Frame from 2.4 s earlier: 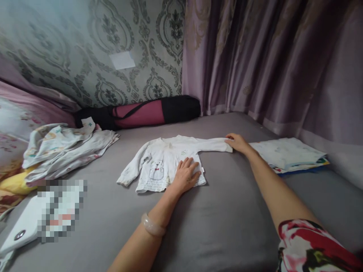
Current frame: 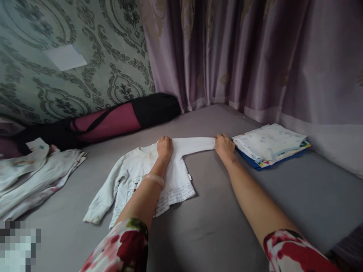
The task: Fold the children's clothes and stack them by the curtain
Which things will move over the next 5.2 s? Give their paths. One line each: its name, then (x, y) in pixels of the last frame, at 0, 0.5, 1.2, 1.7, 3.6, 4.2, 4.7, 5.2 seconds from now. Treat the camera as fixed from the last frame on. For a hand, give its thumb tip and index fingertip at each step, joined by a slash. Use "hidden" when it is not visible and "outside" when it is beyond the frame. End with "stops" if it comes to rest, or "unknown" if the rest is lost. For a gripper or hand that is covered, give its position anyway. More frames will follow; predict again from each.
left hand: (170, 140)/(171, 141) (177, 141)/(171, 138) (168, 139)/(167, 136) (145, 180)/(145, 171) unknown
right hand: (219, 138)/(217, 138) (186, 152)/(185, 145) (205, 144)/(209, 137) (171, 147)/(172, 139) (124, 162)/(128, 154) (122, 163)/(126, 154) (119, 166)/(124, 156) (120, 165)/(124, 156)

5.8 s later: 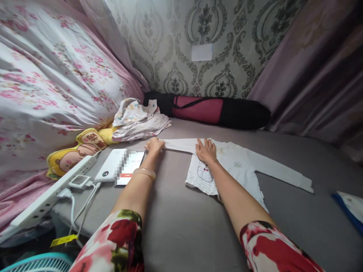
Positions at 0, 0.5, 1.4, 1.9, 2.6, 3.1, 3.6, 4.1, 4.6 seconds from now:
left hand: (162, 142)/(161, 143) (163, 136)/(163, 135) (160, 144)/(158, 139) (196, 140)/(196, 138) (178, 143)/(173, 138) (171, 139)/(168, 138) (180, 153)/(176, 151) (192, 171)/(187, 173) (198, 177)/(189, 178)
right hand: (197, 145)/(199, 139) (197, 145)/(199, 139) (197, 145)/(199, 139) (197, 147)/(199, 140) (197, 145)/(199, 139) (196, 144)/(199, 139) (235, 170)/(233, 161) (263, 177)/(257, 179) (258, 198)/(261, 203)

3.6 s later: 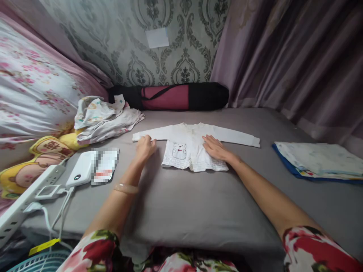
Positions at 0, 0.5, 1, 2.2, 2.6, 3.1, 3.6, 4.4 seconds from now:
left hand: (155, 140)/(152, 140) (168, 153)/(165, 157) (172, 156)/(166, 159) (189, 170)/(193, 163) (191, 163)/(188, 167) (189, 156)/(185, 165) (194, 164)/(193, 168) (195, 175)/(201, 167)
right hand: (204, 144)/(203, 137) (224, 143)/(222, 147) (222, 160)/(225, 163) (198, 171)/(195, 166) (200, 171)/(196, 164) (196, 168)/(196, 164) (204, 153)/(201, 156) (198, 149)/(195, 140)

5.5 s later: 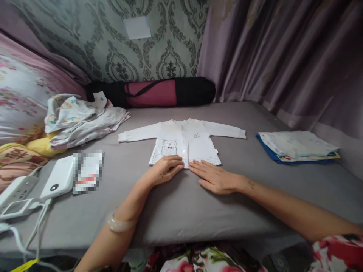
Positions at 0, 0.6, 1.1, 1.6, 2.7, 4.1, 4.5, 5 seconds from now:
left hand: (182, 167)/(186, 165) (154, 153)/(152, 156) (155, 156)/(152, 162) (152, 157)/(151, 163) (143, 150)/(143, 158) (180, 150)/(175, 154) (193, 138)/(191, 142) (199, 129)/(202, 125)
right hand: (199, 182)/(188, 169) (186, 136)/(186, 129) (190, 168)/(184, 155) (168, 137)/(167, 136) (140, 173)/(144, 158) (222, 120)/(218, 121) (243, 127)/(240, 127) unknown

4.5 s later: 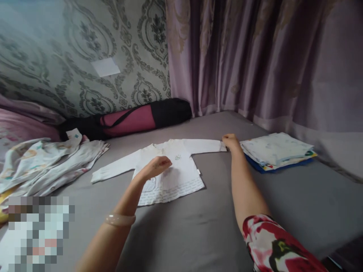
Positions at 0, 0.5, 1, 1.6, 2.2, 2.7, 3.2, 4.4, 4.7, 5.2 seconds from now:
left hand: (171, 164)/(171, 167) (180, 149)/(182, 144) (186, 150)/(186, 145) (190, 153)/(186, 140) (164, 142)/(166, 143) (158, 144)/(160, 149) (155, 150)/(152, 146) (153, 155)/(157, 151) (152, 153)/(154, 150) (147, 152)/(149, 150)

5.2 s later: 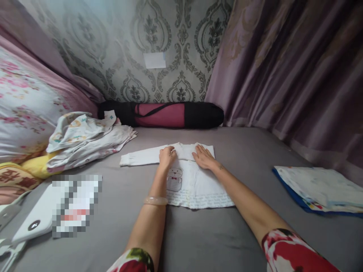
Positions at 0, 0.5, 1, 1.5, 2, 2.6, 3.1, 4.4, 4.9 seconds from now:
left hand: (174, 150)/(175, 148) (138, 147)/(137, 146) (134, 155)/(123, 157) (132, 157)/(123, 158) unknown
right hand: (192, 152)/(195, 146) (185, 154)/(187, 147) (175, 156)/(177, 149) (177, 154)/(176, 149) (199, 144)/(195, 145) (203, 142)/(192, 146) (197, 151)/(196, 147) (190, 155)/(194, 148) (177, 156)/(178, 148)

